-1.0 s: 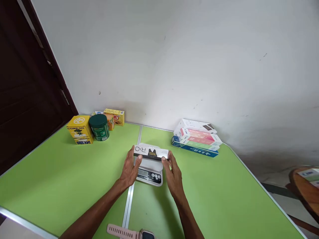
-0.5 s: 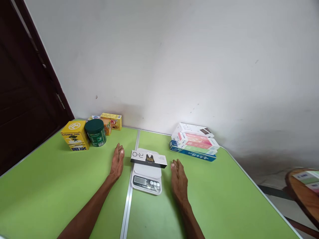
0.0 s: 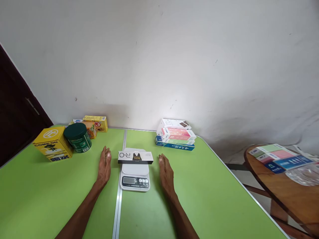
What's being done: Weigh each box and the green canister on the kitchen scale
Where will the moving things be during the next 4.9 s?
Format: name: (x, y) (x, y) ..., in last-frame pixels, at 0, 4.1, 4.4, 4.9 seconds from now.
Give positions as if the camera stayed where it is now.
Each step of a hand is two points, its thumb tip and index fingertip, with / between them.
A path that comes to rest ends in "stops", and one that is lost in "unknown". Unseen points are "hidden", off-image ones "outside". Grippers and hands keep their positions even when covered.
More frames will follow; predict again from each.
right hand: (160, 159)/(160, 154) (151, 162)/(154, 151) (160, 161)/(164, 155) (158, 162)/(163, 155)

